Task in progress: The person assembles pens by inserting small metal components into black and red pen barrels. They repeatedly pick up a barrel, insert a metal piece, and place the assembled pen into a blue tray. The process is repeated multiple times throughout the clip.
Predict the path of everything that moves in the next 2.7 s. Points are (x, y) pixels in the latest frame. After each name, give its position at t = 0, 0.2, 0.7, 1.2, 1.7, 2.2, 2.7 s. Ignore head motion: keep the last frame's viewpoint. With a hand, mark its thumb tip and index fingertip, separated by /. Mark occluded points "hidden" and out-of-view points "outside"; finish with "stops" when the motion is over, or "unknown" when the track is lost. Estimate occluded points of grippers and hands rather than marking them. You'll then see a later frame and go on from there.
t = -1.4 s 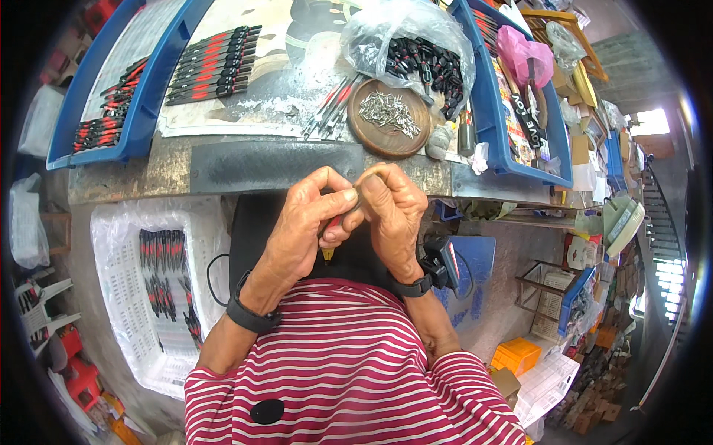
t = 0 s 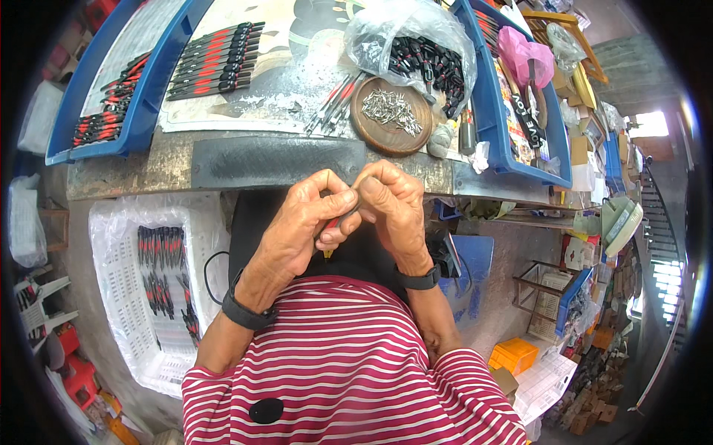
black and red pen barrel: (335, 222) (334, 222) (340, 209) (348, 202) (345, 200) (333, 224) (323, 229)
left hand: (352, 191)/(347, 198) (348, 188)/(343, 197) (354, 202)/(348, 198) (351, 206)/(346, 196) (355, 207)/(346, 192) (350, 201)/(347, 206) (347, 203)/(341, 209)
right hand: (366, 178)/(358, 190) (366, 180)/(359, 189) (371, 181)/(361, 187) (378, 180)/(366, 186) (374, 181)/(365, 183) (364, 195)/(352, 196) (360, 193)/(351, 200)

